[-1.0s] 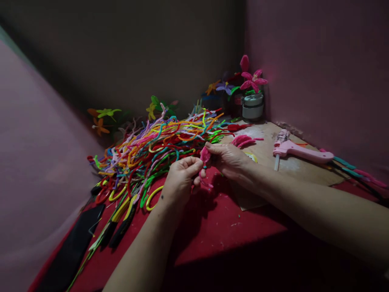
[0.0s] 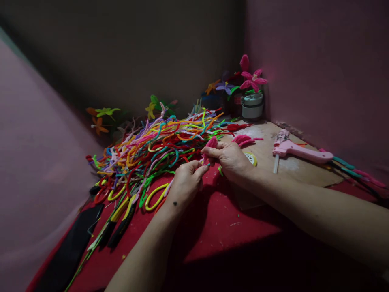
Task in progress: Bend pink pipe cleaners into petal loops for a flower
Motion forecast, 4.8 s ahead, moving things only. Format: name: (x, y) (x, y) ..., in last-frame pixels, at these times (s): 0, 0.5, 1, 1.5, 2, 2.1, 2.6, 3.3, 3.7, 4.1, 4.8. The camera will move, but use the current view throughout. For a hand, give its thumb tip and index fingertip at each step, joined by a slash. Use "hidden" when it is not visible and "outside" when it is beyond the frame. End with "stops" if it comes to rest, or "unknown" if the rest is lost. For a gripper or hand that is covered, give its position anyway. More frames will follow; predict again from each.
hot pink pipe cleaner petal: (210, 148) (209, 149) (205, 157) (211, 152) (204, 158) (204, 158) (207, 158) (205, 157) (208, 151) (201, 154) (201, 161)
left hand: (210, 167)/(206, 177) (208, 173)/(206, 173) (204, 161)/(201, 166) (208, 167)/(208, 171) (203, 163)/(205, 165) (204, 164)/(206, 166) (207, 164)/(208, 169) (203, 166)/(205, 165) (206, 165)/(207, 167) (206, 163)/(204, 170) (209, 168)/(203, 173)
right hand: (201, 149)/(206, 155) (202, 148)/(206, 153) (197, 154)/(204, 157) (201, 155)/(208, 158) (198, 154)/(203, 156) (198, 154)/(204, 155) (200, 154)/(206, 156) (198, 154)/(204, 157) (199, 155)/(206, 159) (200, 151)/(204, 156) (203, 156)/(200, 160)

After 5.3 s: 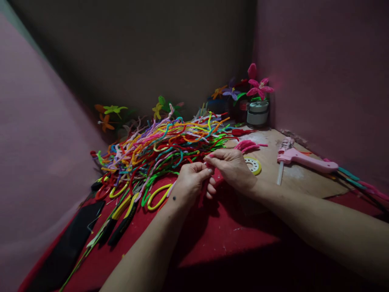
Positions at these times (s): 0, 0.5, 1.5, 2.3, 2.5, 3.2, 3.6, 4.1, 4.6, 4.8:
hot pink pipe cleaner petal: (207, 164) (208, 156) (201, 166) (208, 153) (209, 150) (235, 148) (238, 146) (239, 144) hidden hidden
left hand: (217, 169)/(212, 176) (208, 160)/(200, 158) (202, 162)/(203, 163) (197, 152)/(198, 158) (212, 167)/(212, 172) (233, 143)/(231, 150) (236, 149)/(233, 151) (243, 145)/(237, 149) (238, 144)/(233, 146) (236, 150)/(233, 156)
right hand: (207, 156)/(207, 166) (204, 157)/(203, 162) (202, 175)/(198, 178) (205, 162)/(199, 159) (206, 157)/(200, 154) (194, 209)/(203, 214) (190, 211)/(193, 214) (190, 210)/(192, 213) (191, 215)/(197, 218) (195, 214)/(203, 221)

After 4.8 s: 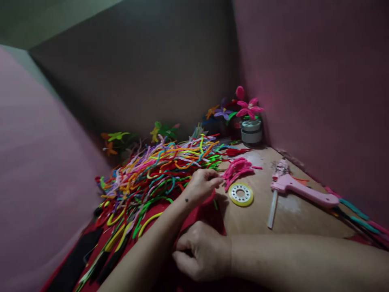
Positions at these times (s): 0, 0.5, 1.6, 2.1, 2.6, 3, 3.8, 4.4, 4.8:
long pale pink pipe cleaner: hidden (203, 185) (192, 188) (175, 192) (100, 156) (187, 194) (195, 193) (188, 220) (191, 220)
left hand: (223, 180)/(222, 186) (189, 196)/(192, 199) (168, 198)/(170, 199) (150, 192)/(151, 196) (105, 186)/(107, 188) (174, 206)/(174, 214) (185, 219)/(188, 215) (120, 181)/(127, 178) (123, 187)/(126, 185)
right hand: (177, 259)/(186, 265) (178, 268)/(192, 273) (177, 263)/(189, 276) (176, 260)/(191, 272) (172, 260)/(189, 270) (180, 205)/(180, 202) (186, 196)/(190, 199) (188, 193)/(190, 196) (187, 199)/(188, 202)

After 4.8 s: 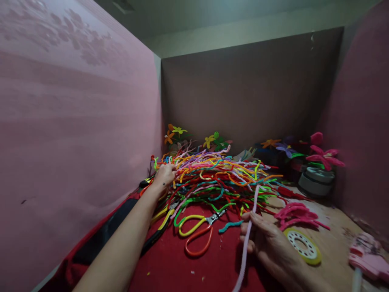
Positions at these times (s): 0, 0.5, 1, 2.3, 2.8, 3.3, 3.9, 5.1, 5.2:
long pale pink pipe cleaner: (247, 239) (249, 240) (249, 243) (245, 245) (246, 242) (245, 240) (248, 238) (249, 248) (250, 245)
pale pink pipe cleaner: hidden (162, 136) (165, 143) (252, 218) (247, 221) (244, 222) (205, 163) (196, 145) (195, 143)
left hand: (176, 172)/(179, 173) (166, 151)/(166, 151) (165, 161)/(164, 160) (242, 229)/(236, 235) (228, 239)/(222, 249) (218, 239)/(212, 254) (184, 162)/(186, 165) (195, 154)/(193, 160) (194, 152)/(192, 157)
right hand: (248, 215)/(245, 219) (248, 216)/(244, 222) (248, 219)/(243, 224) (254, 213)/(249, 213) (256, 209)/(256, 212) (255, 211)/(254, 209) (254, 215)/(253, 211) (251, 217)/(248, 215) (251, 217)/(248, 215)

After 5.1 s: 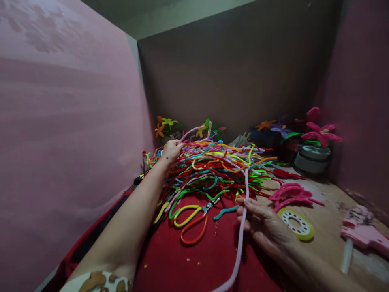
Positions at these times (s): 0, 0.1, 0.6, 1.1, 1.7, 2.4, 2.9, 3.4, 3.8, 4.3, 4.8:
long pale pink pipe cleaner: (241, 231) (242, 229) (235, 223) (240, 199) (197, 144) hidden hidden hidden hidden hidden hidden
left hand: (186, 145)/(185, 150) (184, 142)/(184, 148) (190, 149)/(187, 146) (232, 215)/(230, 215) (194, 149)/(196, 148) (206, 156)/(209, 154) (198, 147)/(197, 148) (199, 150)/(200, 143) (202, 152)/(203, 151) (208, 171)/(213, 171) unknown
right hand: (243, 202)/(240, 200) (242, 202)/(240, 200) (242, 200)/(240, 198) (249, 194)/(250, 192) (243, 202)/(236, 205) (242, 206)/(234, 209) stops

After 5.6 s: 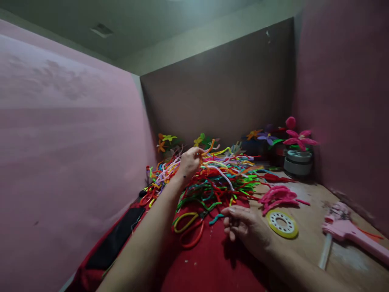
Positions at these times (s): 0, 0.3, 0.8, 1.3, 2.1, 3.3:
orange pipe cleaner: (207, 152) (205, 155) (215, 183) (223, 204) (245, 184) (238, 227)
left hand: (200, 159)/(206, 158) (201, 164)/(204, 163) (215, 185)/(217, 186) (221, 197)/(225, 197) (212, 189)/(213, 195) (236, 228)/(235, 214)
right hand: (229, 210)/(223, 214) (229, 210)/(223, 214) (229, 210)/(222, 212) (228, 205)/(223, 205) (269, 172)/(260, 175) (244, 186)/(236, 188)

